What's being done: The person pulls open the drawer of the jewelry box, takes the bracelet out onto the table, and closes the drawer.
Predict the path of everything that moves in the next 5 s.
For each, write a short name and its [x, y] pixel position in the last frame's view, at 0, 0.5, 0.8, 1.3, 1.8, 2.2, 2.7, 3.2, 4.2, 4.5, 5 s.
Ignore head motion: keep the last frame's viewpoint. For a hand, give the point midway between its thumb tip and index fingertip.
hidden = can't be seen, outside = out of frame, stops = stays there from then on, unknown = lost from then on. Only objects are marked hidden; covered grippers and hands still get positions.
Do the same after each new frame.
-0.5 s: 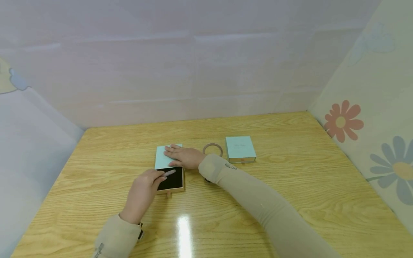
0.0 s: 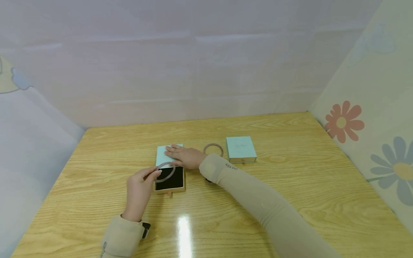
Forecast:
translucent mauve bangle bracelet: [165, 172] [161, 168] [159, 166] [153, 165] [149, 164] [146, 164] [144, 164] stops
left hand: [162, 170] [156, 166] [154, 166] [150, 166] [145, 167] [144, 168] [142, 167] [140, 167] [138, 166] [139, 165] [139, 163]

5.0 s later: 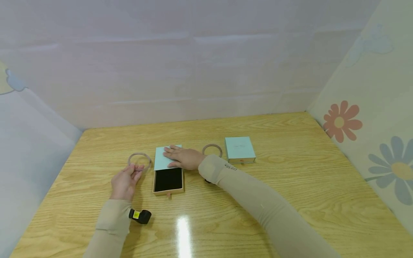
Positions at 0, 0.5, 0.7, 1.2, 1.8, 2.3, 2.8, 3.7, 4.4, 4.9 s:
left hand: [137, 164] [138, 164] [140, 164] [142, 165] [142, 167] [144, 169] [143, 171] [145, 174] [150, 179] [153, 182]

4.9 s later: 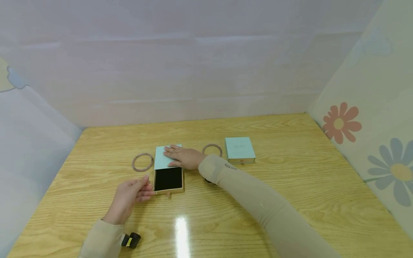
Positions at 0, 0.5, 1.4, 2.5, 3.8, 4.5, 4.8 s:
left hand: [153, 181] [158, 187] [166, 197] [173, 194] [175, 191] stops

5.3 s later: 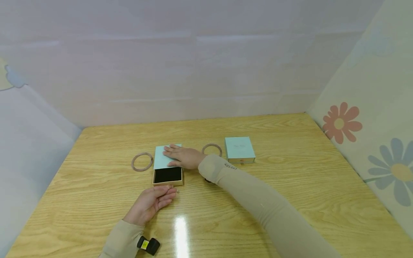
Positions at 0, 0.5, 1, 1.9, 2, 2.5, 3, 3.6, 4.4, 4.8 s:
left hand: [175, 188] [174, 186] [174, 185] [175, 183] [175, 183] [174, 182] [174, 181] stops

